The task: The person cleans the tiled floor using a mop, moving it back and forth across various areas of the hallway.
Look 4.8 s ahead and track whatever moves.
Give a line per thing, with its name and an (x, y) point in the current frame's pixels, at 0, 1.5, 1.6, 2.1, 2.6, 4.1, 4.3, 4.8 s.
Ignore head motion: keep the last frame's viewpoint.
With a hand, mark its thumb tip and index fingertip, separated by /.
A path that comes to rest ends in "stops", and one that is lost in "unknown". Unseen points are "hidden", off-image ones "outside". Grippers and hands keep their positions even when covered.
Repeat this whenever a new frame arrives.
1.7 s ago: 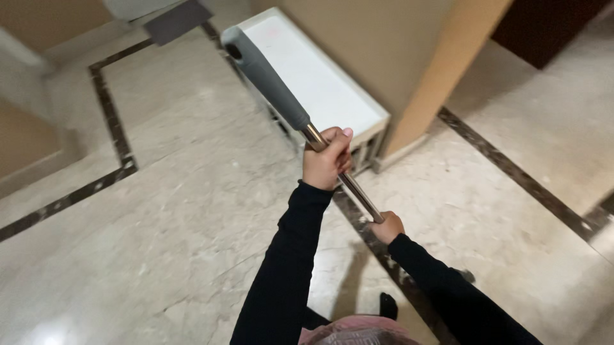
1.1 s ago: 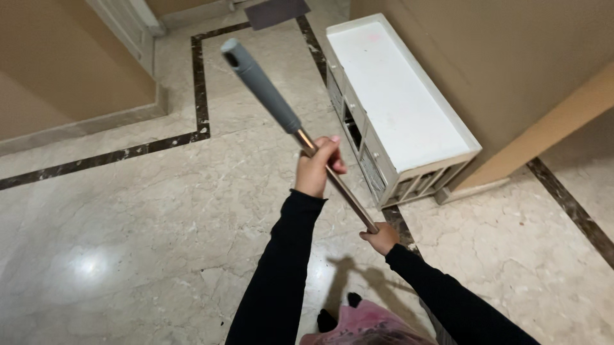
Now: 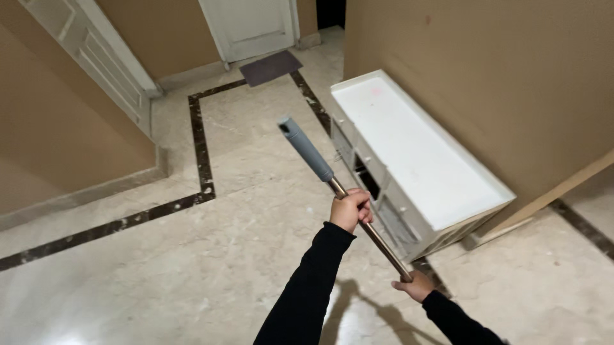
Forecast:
mop with metal pole, grey grip and grey head: (407, 278) (177, 141) (173, 143) (190, 157) (281, 202) (219, 177) (176, 157) (164, 167)
left hand: (367, 192)/(364, 205) (102, 110)/(105, 119) (90, 101)/(91, 112) (98, 101)/(101, 105) (237, 140)/(237, 143) (146, 129)/(146, 137) (91, 131)/(93, 137) (66, 134)/(70, 137)
right hand: (387, 281)/(401, 285) (199, 156)/(201, 155) (192, 162)/(198, 159) (203, 174)/(212, 172) (282, 210)/(290, 212) (237, 186)/(248, 183) (204, 167)/(208, 164) (181, 182)/(188, 178)

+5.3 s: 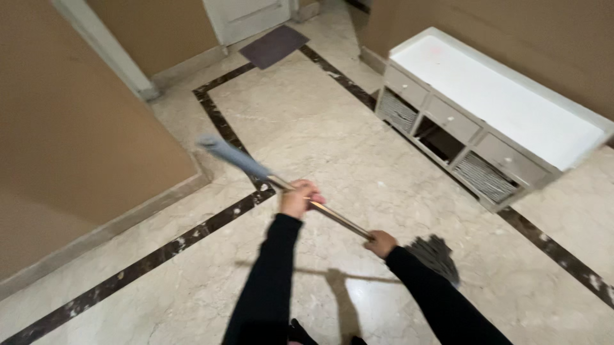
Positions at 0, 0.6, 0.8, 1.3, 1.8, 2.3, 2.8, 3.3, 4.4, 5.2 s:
mop with metal pole, grey grip and grey head: (369, 237) (489, 324) (448, 295) (300, 218) (205, 208) (266, 225) (411, 297) (423, 331) (246, 239) (54, 224)
left hand: (311, 185)/(313, 189) (465, 253)/(465, 255) (416, 219)/(416, 223) (225, 180)/(228, 191) (130, 208)/(135, 215) (178, 188)/(183, 193) (370, 224)/(373, 230) (393, 244)/(392, 254) (160, 193)/(163, 206) outside
right hand: (359, 244)/(365, 239) (463, 320)/(474, 319) (428, 293)/(439, 294) (305, 217)/(313, 218) (222, 212)/(226, 206) (273, 232)/(281, 227) (395, 294)/(404, 292) (409, 326)/(418, 325) (262, 231)/(271, 234) (96, 221)/(102, 217)

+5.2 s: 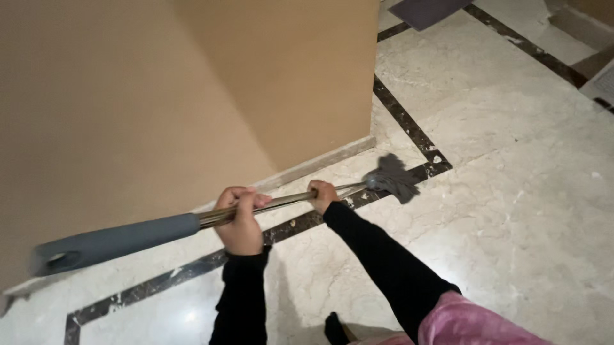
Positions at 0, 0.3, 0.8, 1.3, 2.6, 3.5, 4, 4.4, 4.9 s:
mop with metal pole, grey grip and grey head: (312, 195) (305, 210) (465, 293) outside (253, 228) outside outside outside (197, 253)
left hand: (247, 193)/(253, 194) (232, 183)/(238, 187) (430, 220)/(432, 223) outside (184, 222)/(185, 238) (385, 341)/outside outside (288, 319)/(273, 329) (102, 258)/(99, 275)
right hand: (305, 196)/(311, 193) (299, 212)/(307, 211) (443, 285)/(456, 289) outside (267, 225)/(273, 223) outside outside (340, 333)/(346, 341) (234, 233)/(237, 232)

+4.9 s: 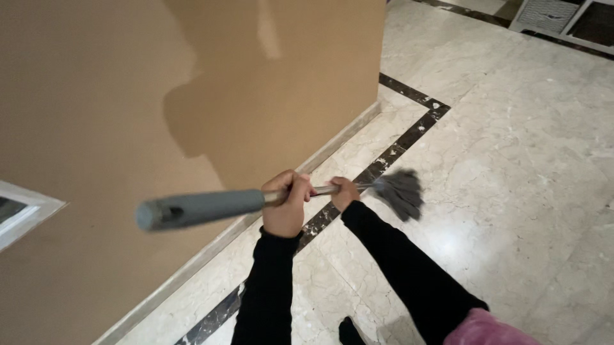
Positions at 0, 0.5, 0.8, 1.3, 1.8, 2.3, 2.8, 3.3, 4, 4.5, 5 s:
mop with metal pole, grey grip and grey head: (335, 189) (328, 213) (417, 249) outside (485, 327) (319, 242) (283, 264) (388, 298) (366, 334) (210, 293) (202, 327)
left hand: (305, 175)/(306, 194) (272, 176)/(274, 194) (377, 197)/(379, 203) (560, 336)/outside (473, 281)/(459, 298) (281, 258)/(279, 278) (230, 274)/(234, 294) (344, 244)/(344, 258) (326, 273)/(314, 294) (104, 334)/outside (92, 329)/outside
right hand: (330, 185)/(332, 184) (318, 214)/(325, 217) (396, 246)/(404, 246) outside (462, 306)/(467, 314) (318, 224)/(323, 229) (281, 258)/(288, 255) (374, 290)/(387, 291) (362, 309)/(368, 313) (232, 260)/(238, 265) (219, 306)/(233, 303)

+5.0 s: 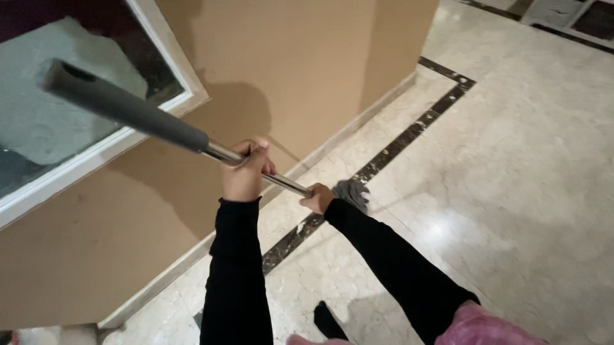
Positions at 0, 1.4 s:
mop with metal pole, grey grip and grey head: (308, 194) (363, 231)
left hand: (264, 145)/(262, 162) (334, 209)/(329, 222)
right hand: (300, 203)/(310, 203) (353, 221)/(356, 227)

